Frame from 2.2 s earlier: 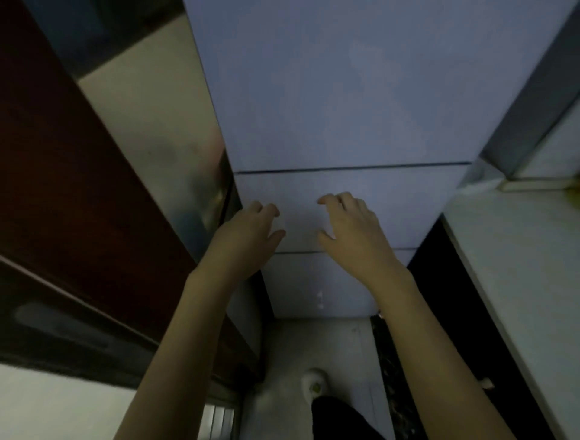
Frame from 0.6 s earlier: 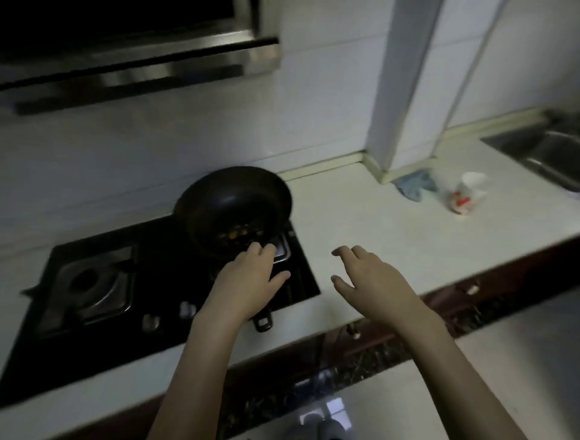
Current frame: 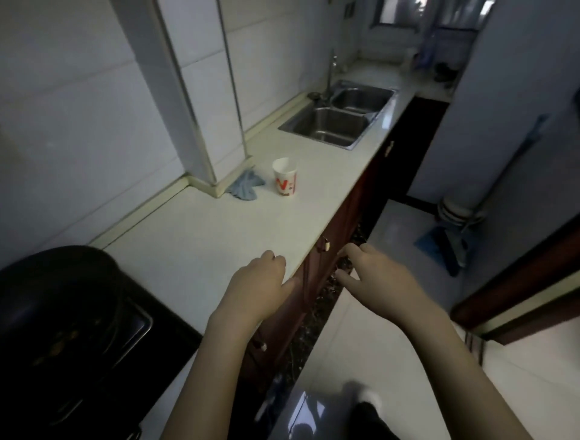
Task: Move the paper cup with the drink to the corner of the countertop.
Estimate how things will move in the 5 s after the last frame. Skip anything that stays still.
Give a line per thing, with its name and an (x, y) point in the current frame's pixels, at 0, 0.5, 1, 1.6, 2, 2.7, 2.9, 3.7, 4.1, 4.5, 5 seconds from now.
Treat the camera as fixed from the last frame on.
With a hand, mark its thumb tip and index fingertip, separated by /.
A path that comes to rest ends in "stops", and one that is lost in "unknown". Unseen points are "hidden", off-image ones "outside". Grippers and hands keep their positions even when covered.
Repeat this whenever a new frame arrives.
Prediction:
red and white paper cup: (285, 177) (285, 177) (285, 177) (285, 177) (285, 177) (284, 174) (283, 171) (298, 147) (330, 126) (381, 109) (435, 80)
left hand: (297, 273)/(282, 264) (414, 207)/(396, 200) (414, 182)/(399, 180) (328, 130)/(317, 130) (292, 143)/(277, 145) (301, 171)/(273, 164) (299, 164)/(277, 164) (308, 141)/(291, 138) (339, 126)/(327, 110) (389, 109)/(380, 93) (445, 78)/(434, 66)
right hand: (337, 264)/(342, 251) (460, 203)/(457, 192) (447, 176)/(442, 171) (355, 128)/(351, 124) (311, 135)/(306, 132) (295, 161)/(286, 163) (293, 168)/(285, 169) (309, 156)/(306, 163) (340, 138)/(335, 144) (388, 125)/(384, 126) (438, 98)/(432, 101)

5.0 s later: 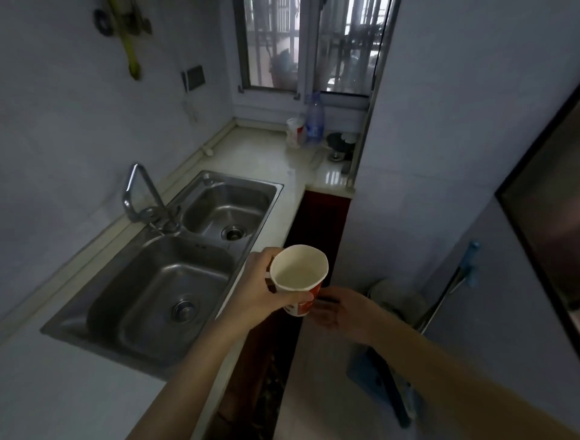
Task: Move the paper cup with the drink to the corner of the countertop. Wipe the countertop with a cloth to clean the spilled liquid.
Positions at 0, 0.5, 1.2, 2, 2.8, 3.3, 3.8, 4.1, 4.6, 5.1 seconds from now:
red and white paper cup: (299, 277) (314, 221) (298, 156) (289, 137) (287, 149) (286, 155) (286, 155) (286, 155) hidden hidden
left hand: (313, 299)/(291, 252) (321, 229)/(300, 204) (300, 161)/(289, 142) (298, 136)/(283, 127) (297, 143)/(280, 142) (268, 150)/(257, 143) (232, 154)/(220, 162) (210, 199)/(202, 215) (175, 260)/(157, 289) (134, 329)/(112, 363)
right hand: (317, 294)/(308, 297) (332, 236)/(323, 240) (310, 172)/(307, 173) (298, 147)/(295, 147) (296, 158)/(292, 156) (299, 140)/(296, 136) (252, 155)/(243, 145) (231, 194)/(216, 184) (194, 252)/(174, 251) (145, 316)/(123, 317)

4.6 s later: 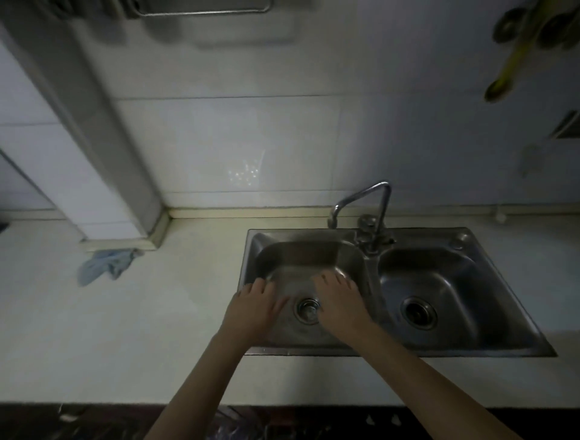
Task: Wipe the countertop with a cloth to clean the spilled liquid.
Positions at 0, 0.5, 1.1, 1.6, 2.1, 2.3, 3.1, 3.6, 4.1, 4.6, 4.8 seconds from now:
light blue cloth: (109, 265) (109, 265) (109, 265) (109, 265) (109, 265) (109, 265) (108, 261) (118, 283) (102, 286) (88, 301) (88, 295)
left hand: (290, 293)/(274, 289) (214, 302)/(203, 299) (47, 359)/(44, 346) (26, 338)/(34, 325) (57, 285)/(63, 275) (61, 282)/(72, 274) (86, 280)/(104, 270) (102, 287)/(119, 276) (101, 283)/(115, 267) (82, 302)/(95, 287) (91, 290)/(102, 276)
right hand: (322, 300)/(313, 280) (239, 299)/(236, 282) (69, 341)/(71, 322) (62, 326)/(69, 311) (85, 284)/(92, 271) (91, 284)/(102, 277) (142, 284)/(146, 274) (148, 284)/(156, 276) (145, 284)/(155, 275) (143, 286)/(153, 278) (132, 288)/(141, 278)

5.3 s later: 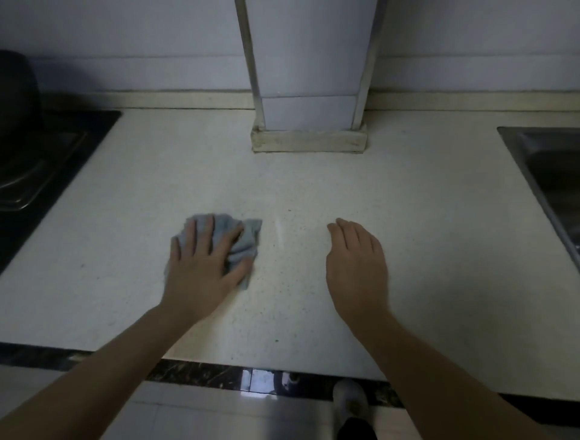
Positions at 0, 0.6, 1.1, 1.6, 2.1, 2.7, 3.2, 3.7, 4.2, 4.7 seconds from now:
light blue cloth: (216, 251) (228, 250) (222, 259) (243, 267) (242, 251) (208, 204) (186, 190) (177, 166) (170, 150) (166, 140)
left hand: (247, 259)/(236, 223) (252, 258)/(251, 227) (242, 275)/(248, 242) (259, 286)/(268, 252) (269, 259)/(270, 229) (227, 203)/(226, 186) (202, 190)/(207, 172) (191, 162)/(195, 147) (183, 141)/(187, 131) (179, 133)/(183, 122)
right hand: (342, 246)/(339, 230) (342, 251)/(340, 228) (348, 252)/(341, 227) (344, 248)/(340, 227) (341, 252)/(340, 231) (256, 178)/(260, 166) (223, 161)/(231, 151) (210, 156)/(223, 148) (213, 156)/(223, 145) (221, 152)/(236, 132)

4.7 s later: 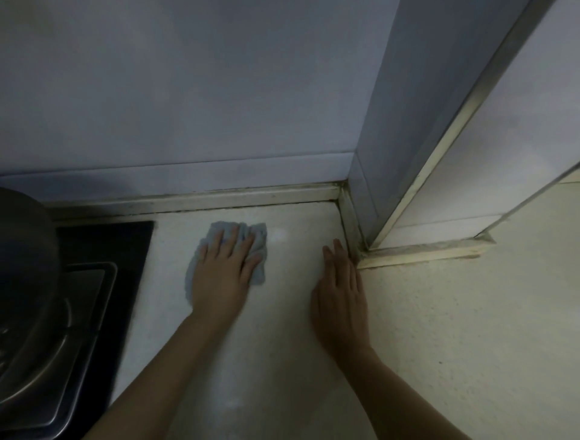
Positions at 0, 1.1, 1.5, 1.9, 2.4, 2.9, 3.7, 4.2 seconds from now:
light blue cloth: (228, 259) (240, 260) (225, 286) (256, 319) (300, 352) (285, 376) outside outside
left hand: (255, 256)/(247, 232) (270, 255)/(260, 235) (255, 289)/(248, 259) (287, 327)/(276, 290) (337, 354)/(314, 314) (330, 367)/(297, 326) outside/(307, 418) outside
right hand: (323, 283)/(331, 249) (313, 284)/(320, 252) (318, 288)/(321, 256) (317, 291)/(312, 260) (364, 318)/(350, 282) (378, 351)/(369, 318) (376, 431)/(368, 384) outside/(397, 437)

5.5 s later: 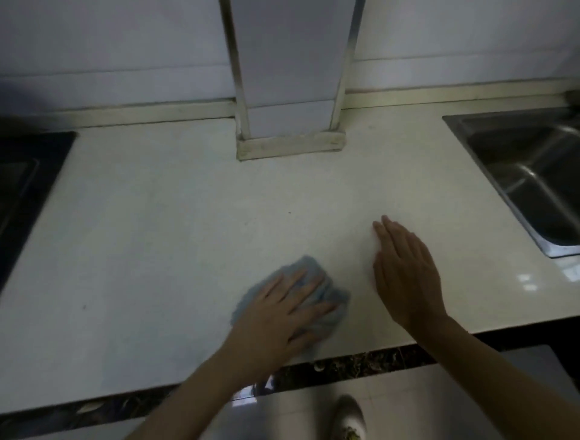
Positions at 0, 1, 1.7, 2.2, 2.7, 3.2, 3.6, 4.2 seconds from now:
light blue cloth: (294, 305) (326, 195) (345, 174) (274, 187) (303, 311) (356, 289) (429, 256) (430, 205)
left hand: (315, 329)/(327, 298) (355, 195)/(342, 173) (369, 176)/(364, 157) (298, 188)/(284, 177) (333, 330)/(326, 297) (390, 296)/(368, 269) (458, 267)/(447, 242) (453, 213)/(438, 191)
right hand: (383, 255)/(383, 227) (382, 188)/(380, 173) (384, 189)/(382, 178) (383, 185)/(379, 174) (376, 224)/(371, 203) (467, 265)/(465, 246) (505, 222)/(510, 202) (457, 163)/(453, 148)

